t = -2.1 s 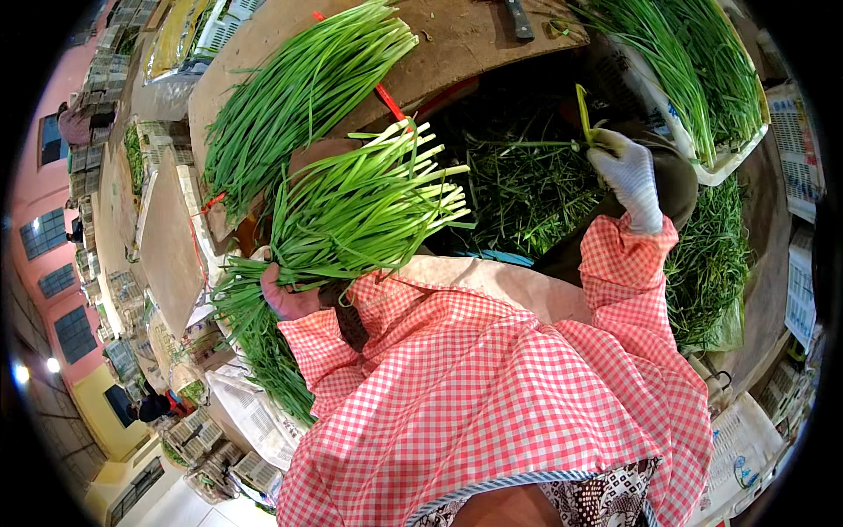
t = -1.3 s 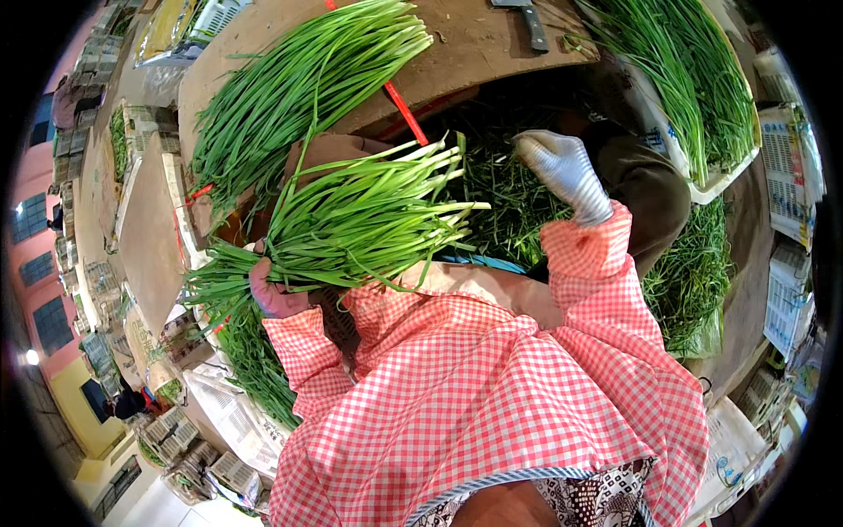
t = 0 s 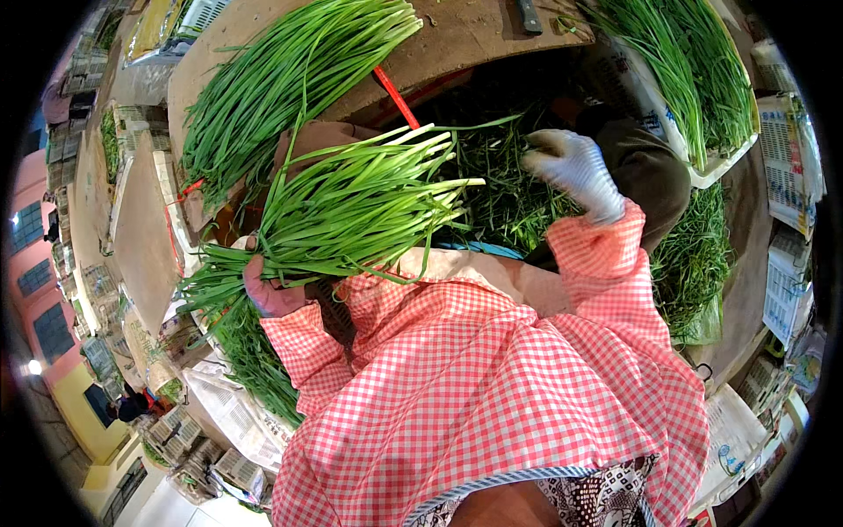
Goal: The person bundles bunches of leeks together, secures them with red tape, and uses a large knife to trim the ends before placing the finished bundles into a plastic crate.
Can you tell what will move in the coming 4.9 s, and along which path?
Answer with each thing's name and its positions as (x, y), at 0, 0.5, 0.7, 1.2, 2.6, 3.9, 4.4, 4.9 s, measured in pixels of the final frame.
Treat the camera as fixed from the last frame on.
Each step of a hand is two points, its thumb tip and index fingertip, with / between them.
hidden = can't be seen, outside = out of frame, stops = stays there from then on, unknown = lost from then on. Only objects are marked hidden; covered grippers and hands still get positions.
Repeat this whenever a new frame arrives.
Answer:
bunch of green leeks: (340, 216) (338, 210) (342, 210) (341, 204) (313, 206) (314, 205) stops
left hand: (259, 258)/(255, 240) (257, 263)/(264, 237) (263, 265)/(261, 241) (263, 265)/(265, 241) (253, 277)/(262, 251) (254, 279)/(261, 254) (254, 279)/(262, 253) (260, 274)/(265, 254)
right hand: (529, 158)/(535, 139) (431, 180)/(431, 163) (495, 158)/(492, 149) (500, 197)/(499, 182) (402, 199)/(399, 197) (417, 194)/(414, 205) (409, 206)/(404, 190) (431, 183)/(431, 185)

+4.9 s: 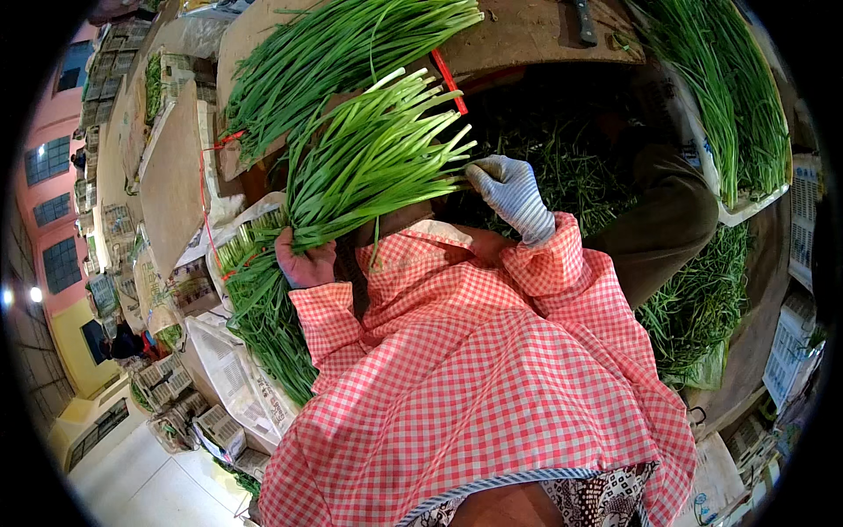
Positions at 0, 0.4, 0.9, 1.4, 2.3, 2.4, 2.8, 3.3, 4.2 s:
bunch of green leeks: (356, 169) (360, 172) (343, 200) (365, 213) (366, 212) (368, 210) stops
left hand: (285, 229)/(293, 212) (288, 227)/(298, 207) (281, 230)/(293, 204) (290, 224)/(302, 202) (290, 224)/(309, 203) (290, 225)/(308, 203) (285, 226)/(294, 203) (284, 235)/(288, 208) (293, 225)/(310, 198)
right hand: (470, 169)/(469, 172) (588, 171)/(592, 169) (440, 194)/(447, 191) (492, 159)/(483, 155) (449, 173)/(446, 172) (452, 173)/(448, 170) (467, 166)/(460, 168) (541, 171)/(544, 170) (487, 194)/(492, 173)

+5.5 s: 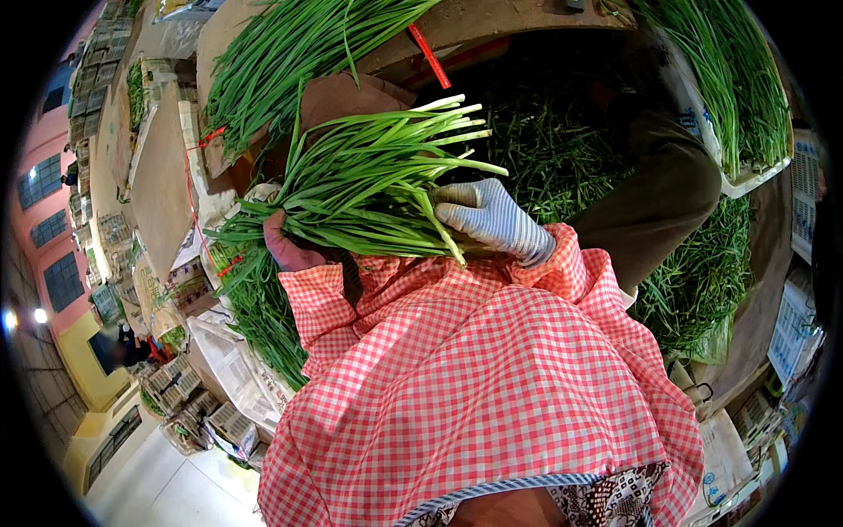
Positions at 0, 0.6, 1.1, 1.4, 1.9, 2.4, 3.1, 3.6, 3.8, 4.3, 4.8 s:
bunch of green leeks: (353, 191) (352, 190) (358, 188) (359, 188) (354, 192) (349, 194) (352, 197) (351, 197) (349, 198) (302, 205) (232, 110)
left hand: (276, 213)/(289, 186) (275, 216)/(285, 187) (283, 217)/(296, 185) (285, 216)/(290, 187) (283, 229)/(276, 207) (274, 235)/(269, 214) (280, 232)/(277, 211) (281, 232)/(278, 211) (274, 235)/(272, 212) (234, 226)/(234, 194) (241, 94)/(247, 63)
right hand: (435, 213)/(426, 211) (452, 194)/(456, 187) (465, 179)/(462, 157) (476, 182)/(482, 171) (510, 187)/(514, 178) (475, 175)/(477, 148) (459, 173)/(454, 163) (442, 170)/(440, 160) (505, 158)/(510, 149) (545, 126)/(561, 112) (345, 179)/(331, 93)

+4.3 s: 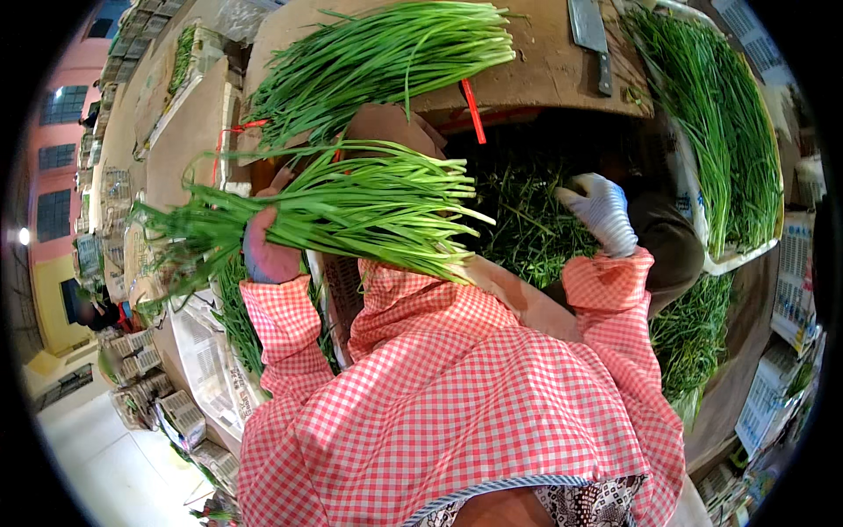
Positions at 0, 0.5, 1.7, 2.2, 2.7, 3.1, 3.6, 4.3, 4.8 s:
bunch of green leeks: (336, 211) (317, 103) (530, 90) (531, 88) (537, 88) (527, 92) (527, 93) (524, 87) (525, 82)
left hand: (267, 210)/(275, 180) (332, 92)/(343, 66) (507, 166)/(539, 171) (526, 204)/(525, 191) (521, 188)/(526, 181) (513, 190)/(517, 190) (498, 181)/(504, 182) (510, 181)/(518, 175) (519, 202)/(517, 186)
right hand: (561, 193)/(576, 184) (404, 196)/(400, 119) (573, 143)/(573, 139) (550, 188)/(548, 183) (581, 182)/(587, 166) (564, 185)/(557, 173) (537, 171)/(534, 171) (652, 218)/(648, 214) (516, 172)/(531, 171)

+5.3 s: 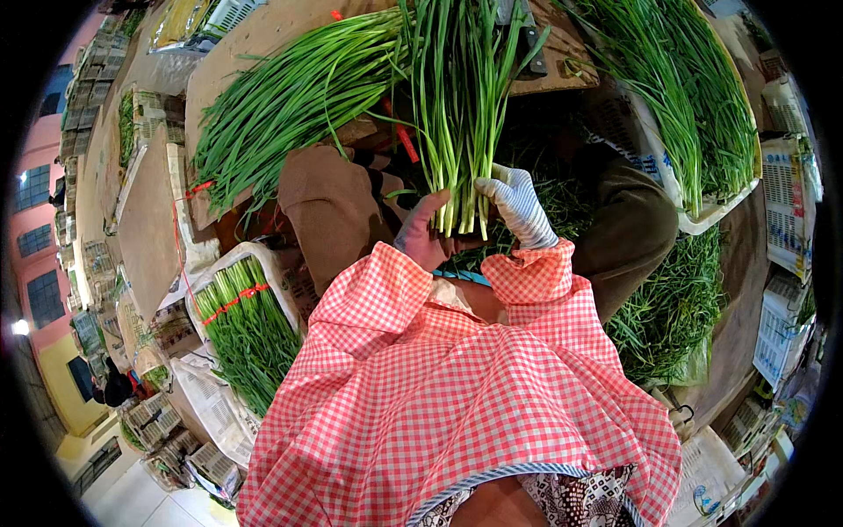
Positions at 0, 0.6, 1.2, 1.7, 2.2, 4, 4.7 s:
bunch of green leeks: (458, 105) (467, 111) (471, 108) (473, 106) (471, 101) (476, 92) (484, 99)
left hand: (443, 195)/(473, 191) (460, 221)/(459, 198) (459, 215)/(472, 210) (453, 224)/(459, 215) (445, 209)/(460, 203) (458, 188)/(467, 189) (463, 204)/(471, 196)
right hand: (476, 179)/(469, 179) (481, 178)/(479, 175) (488, 177)/(482, 178) (485, 188)/(494, 182) (472, 222)/(467, 220) (631, 199)/(633, 202) (480, 183)/(483, 180)

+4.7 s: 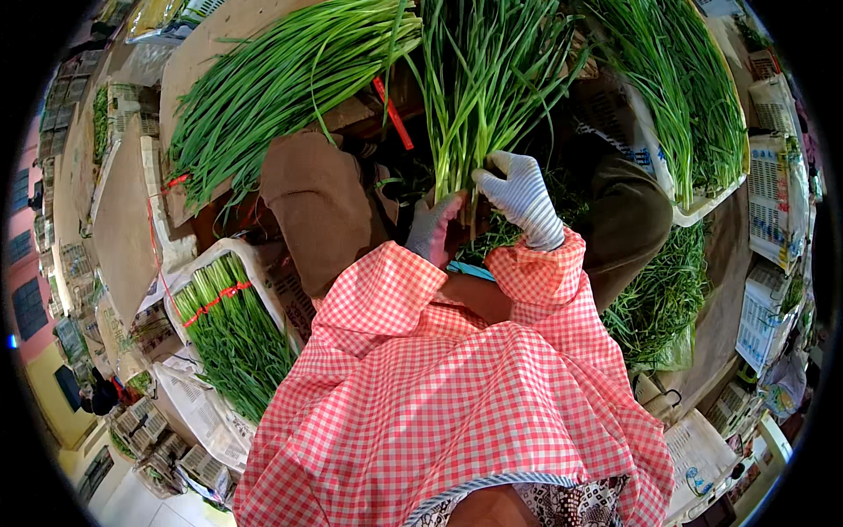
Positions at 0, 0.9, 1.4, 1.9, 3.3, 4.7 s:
bunch of green leeks: (481, 86) (480, 94) (472, 83) (483, 85) (482, 82) (538, 82)
left hand: (457, 194)/(463, 185) (446, 209)/(455, 183) (439, 215)/(452, 185) (437, 201)/(460, 185) (473, 198)/(470, 184) (500, 235)/(489, 201)
right hand: (477, 172)/(478, 169) (497, 167)/(491, 167) (509, 168)/(508, 167) (707, 293)/(708, 287) (479, 185)/(480, 171) (484, 184)/(485, 177)

